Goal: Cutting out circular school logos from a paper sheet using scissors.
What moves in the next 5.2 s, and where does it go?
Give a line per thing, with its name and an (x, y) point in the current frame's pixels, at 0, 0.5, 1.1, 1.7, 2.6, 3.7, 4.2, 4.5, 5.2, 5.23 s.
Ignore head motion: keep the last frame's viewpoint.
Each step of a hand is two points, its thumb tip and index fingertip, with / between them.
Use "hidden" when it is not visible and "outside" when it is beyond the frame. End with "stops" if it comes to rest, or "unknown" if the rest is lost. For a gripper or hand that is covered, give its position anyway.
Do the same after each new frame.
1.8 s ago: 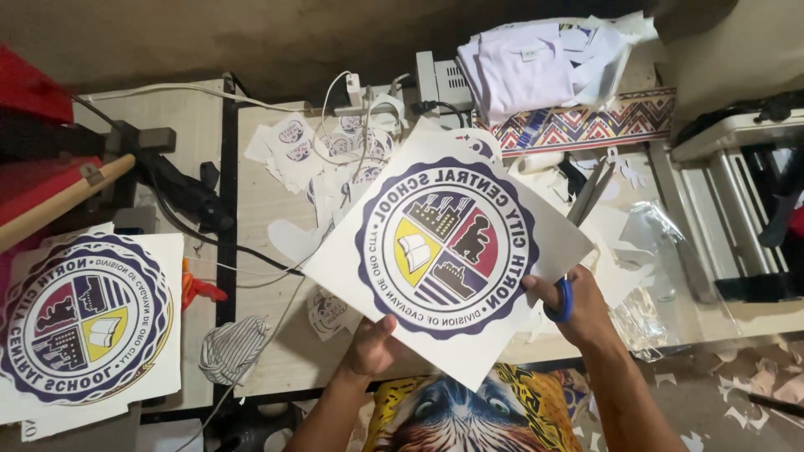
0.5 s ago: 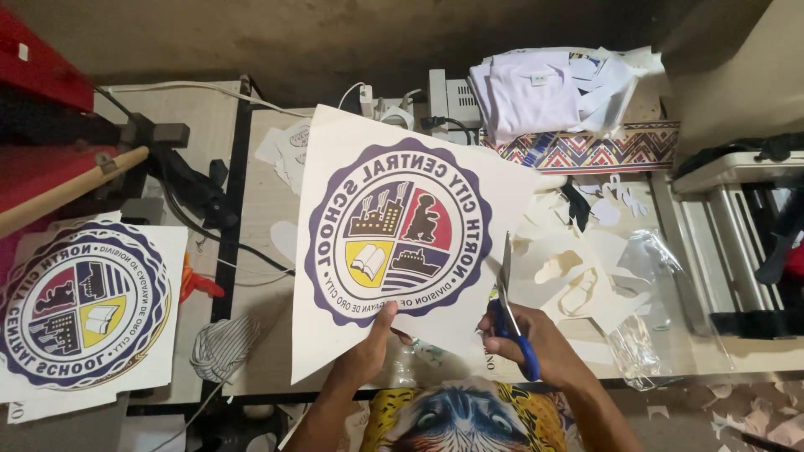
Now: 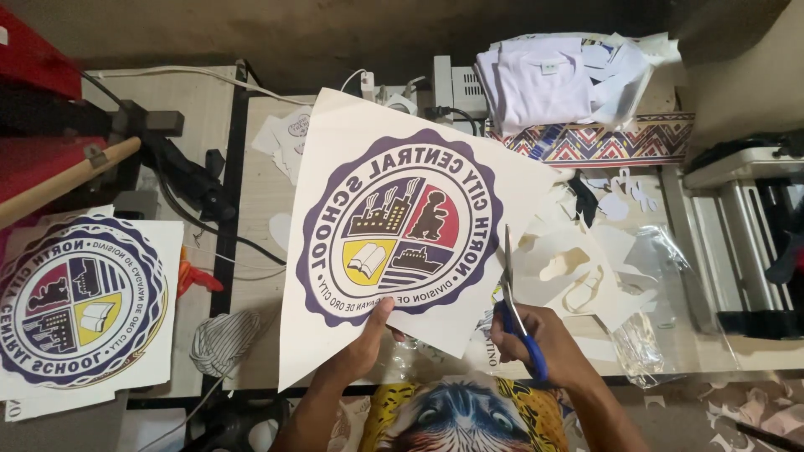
paper sheet with round school logo: (400, 232) (400, 228) (407, 242) (409, 240) (429, 253) (403, 233) (395, 233) (403, 240) (416, 252) (417, 251)
blue-handled scissors: (511, 310) (516, 309) (522, 311) (527, 316) (539, 236) (526, 304) (541, 305) (540, 307) (532, 301) (533, 301)
left hand: (390, 298)/(402, 290) (387, 298)/(394, 283) (390, 307)/(400, 298) (405, 315)/(418, 311) (436, 329)/(448, 325) (386, 308)/(390, 289) (368, 300)/(370, 277) (368, 305)/(367, 277) (378, 312)/(383, 286) (379, 313)/(384, 287)
right hand: (494, 338)/(496, 338) (497, 331)/(501, 338) (500, 338)/(502, 331) (504, 335)/(498, 329) (490, 317)/(497, 291) (503, 321)/(512, 335) (526, 333)/(536, 338) (528, 340)/(537, 343) (523, 337)/(523, 332) (522, 335)/(522, 332)

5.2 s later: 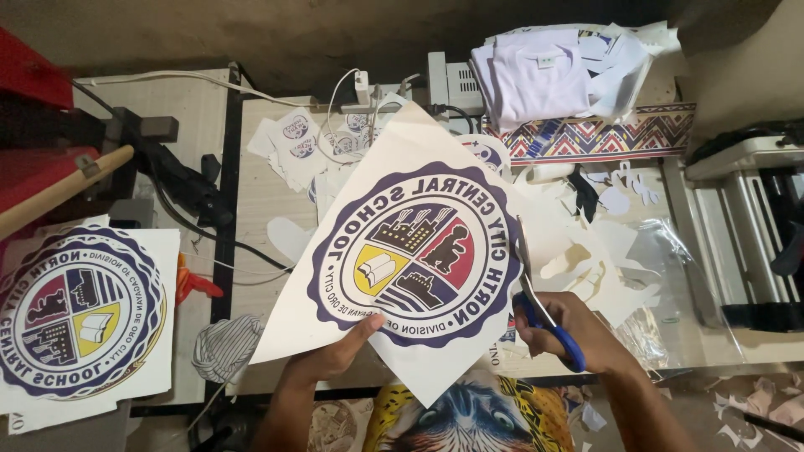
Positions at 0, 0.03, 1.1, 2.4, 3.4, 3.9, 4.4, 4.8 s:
paper sheet with round school logo: (415, 255) (415, 255) (433, 258) (402, 251) (416, 267) (427, 271) (438, 271) (433, 275)
blue-handled scissors: (533, 301) (533, 301) (542, 313) (544, 308) (542, 298) (542, 299) (544, 310) (550, 307)
left hand: (378, 317)/(382, 290) (378, 317)/(383, 291) (410, 326)/(417, 309) (350, 297)/(355, 273) (360, 306)/(367, 276) (374, 312)/(383, 288) (391, 319)/(400, 295) (380, 315)/(388, 287)
right hand: (524, 338)/(524, 332) (523, 336)/(524, 332) (513, 299)/(501, 305) (535, 336)/(545, 342) (542, 341)/(552, 338) (527, 335)/(521, 324) (513, 318)/(506, 309) (527, 340)/(510, 322)

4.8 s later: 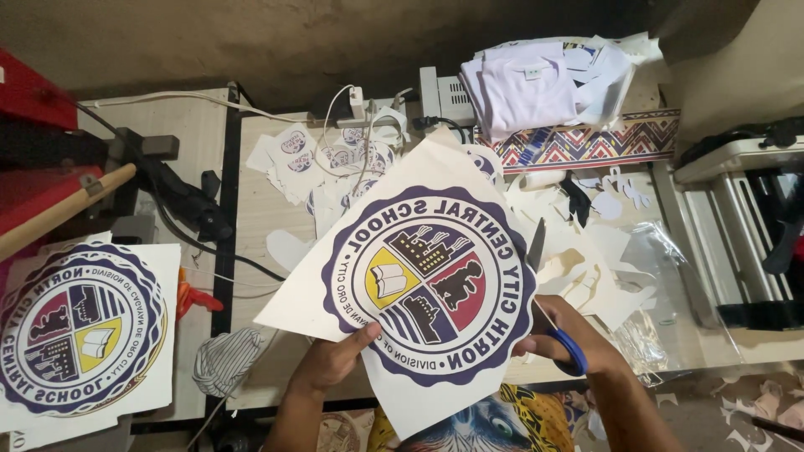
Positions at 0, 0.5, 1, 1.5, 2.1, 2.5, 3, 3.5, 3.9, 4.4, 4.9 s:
paper sheet with round school logo: (427, 282) (441, 286) (427, 281) (409, 282) (400, 287) (411, 292) (421, 295) (434, 296) (421, 297) (407, 301) (395, 246)
blue-handled scissors: (543, 311) (548, 323) (540, 306) (546, 304) (558, 310) (549, 311) (540, 303) (544, 322) (538, 309) (558, 312) (517, 311)
left hand: (376, 324)/(384, 296) (395, 330)/(406, 307) (376, 324)/(385, 301) (349, 318)/(358, 286) (337, 317)/(350, 290) (346, 323)/(361, 293) (358, 325)/(372, 293) (373, 334)/(385, 305) (357, 329)/(372, 303) (336, 324)/(352, 305) (363, 304)/(387, 286)
right hand: (521, 344)/(505, 328) (504, 323)/(501, 313) (517, 330)/(514, 326) (542, 335)/(547, 338) (565, 346)/(570, 344) (548, 355)/(553, 348) (534, 344)/(533, 334) (511, 332)/(503, 321) (526, 335)/(524, 335) (559, 343)/(567, 345) (507, 342)/(512, 347)

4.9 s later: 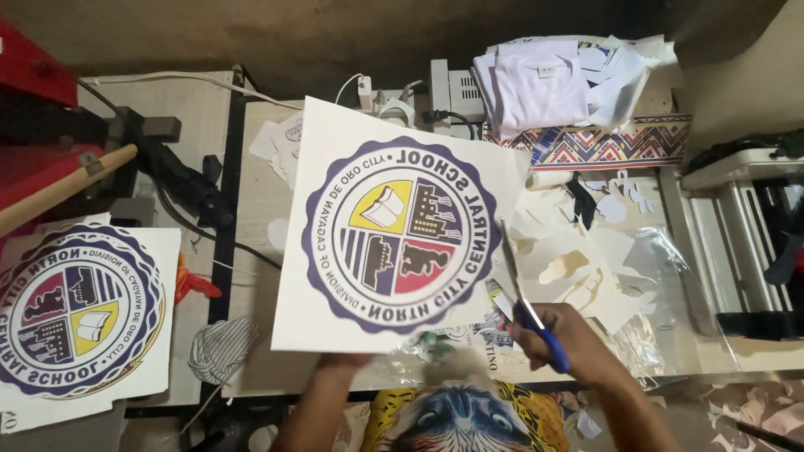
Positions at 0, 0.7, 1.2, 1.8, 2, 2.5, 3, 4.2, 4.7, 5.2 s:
paper sheet with round school logo: (403, 236) (407, 257) (402, 238) (409, 243) (410, 245) (410, 255) (415, 259) (422, 261) (409, 250) (406, 244)
blue-handled scissors: (523, 305) (492, 316) (507, 324) (510, 321) (514, 322) (512, 320) (511, 320) (526, 314) (527, 307) (538, 311)
left hand: (369, 293)/(393, 276) (397, 293)/(408, 277) (416, 299)/(431, 301) (420, 302)/(430, 314) (423, 306)/(426, 325) (429, 311)/(442, 328) (444, 319)/(461, 331) (443, 322)/(449, 323) (417, 315)/(436, 316) (407, 303)/(424, 304)
right hand: (512, 336)/(517, 341) (488, 347)/(498, 351) (487, 353)/(493, 348) (496, 357)/(494, 347) (501, 358)/(500, 349) (501, 353)/(502, 352) (484, 339)/(486, 348) (493, 327)/(489, 322) (513, 339)/(512, 337) (527, 341)/(532, 344)

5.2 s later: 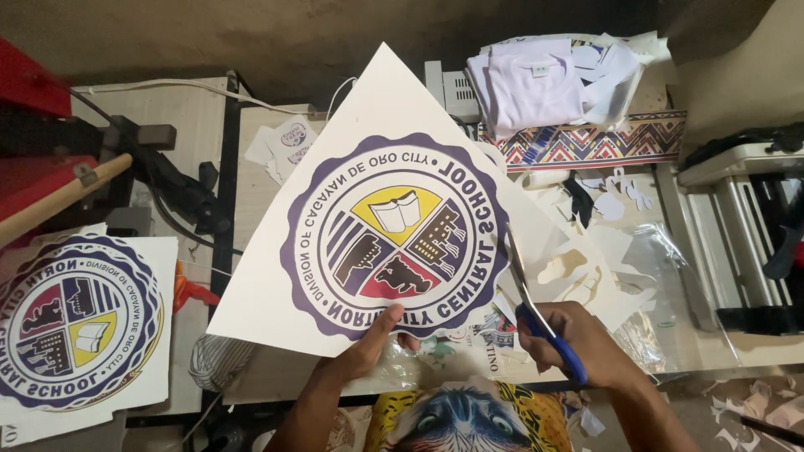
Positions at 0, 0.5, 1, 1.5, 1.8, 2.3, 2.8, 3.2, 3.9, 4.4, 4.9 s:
paper sheet with round school logo: (398, 246) (413, 261) (419, 262) (421, 262) (411, 255) (401, 249) (406, 253) (417, 261) (427, 268) (419, 261) (412, 258)
blue-handled scissors: (531, 311) (529, 311) (531, 314) (526, 320) (528, 310) (539, 312) (546, 316) (538, 309) (537, 314) (538, 309) (552, 312)
left hand: (400, 305)/(417, 306) (409, 317)/(430, 324) (424, 326)/(446, 334) (424, 331)/(432, 316) (402, 336)/(414, 314) (389, 308)/(398, 297) (386, 311)/(391, 292) (394, 318)/(401, 300) (416, 328)/(429, 324) (397, 318)/(404, 301) (382, 313)/(391, 294)
right hand: (520, 341)/(526, 345) (515, 347)/(510, 335) (502, 333)/(502, 337) (496, 329)/(493, 329) (502, 328)/(506, 336) (527, 340)/(529, 340) (535, 349)/(546, 355) (526, 345)/(528, 336) (501, 335)/(503, 336) (516, 331)/(521, 340) (538, 340)/(545, 344)

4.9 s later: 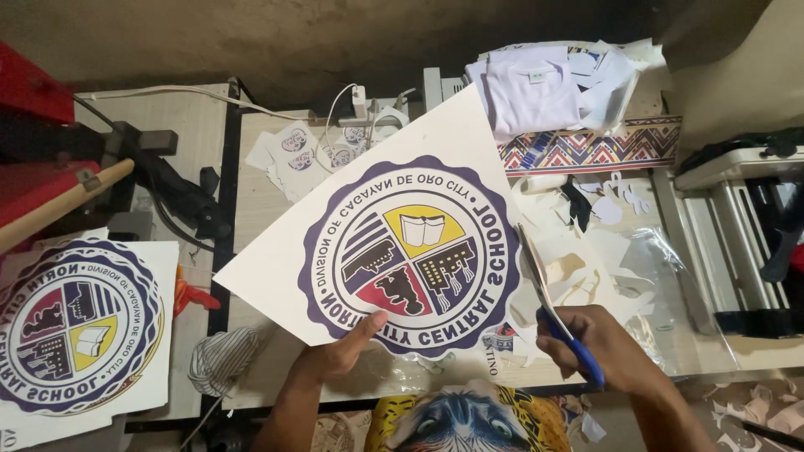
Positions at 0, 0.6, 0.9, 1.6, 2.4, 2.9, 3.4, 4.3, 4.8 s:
paper sheet with round school logo: (411, 260) (420, 272) (421, 276) (429, 278) (426, 265) (427, 254) (431, 266) (417, 262) (426, 271)
blue-handled scissors: (550, 314) (547, 312) (552, 311) (543, 321) (541, 318) (530, 323) (547, 320) stops
left hand: (381, 315)/(389, 296) (381, 322)/(389, 298) (381, 322)/(386, 294) (395, 331)/(405, 309) (360, 323)/(376, 283) (412, 319)/(419, 296) (416, 324)/(421, 311) (392, 317)/(398, 300) (398, 320)/(406, 299)
right hand: (536, 341)/(543, 346) (535, 349)/(536, 342) (545, 345)/(555, 347) (517, 344)/(522, 352) (522, 341)/(526, 351) (503, 338)/(504, 339) (518, 344)/(512, 338) (541, 350)/(543, 351) (533, 357)/(533, 350)

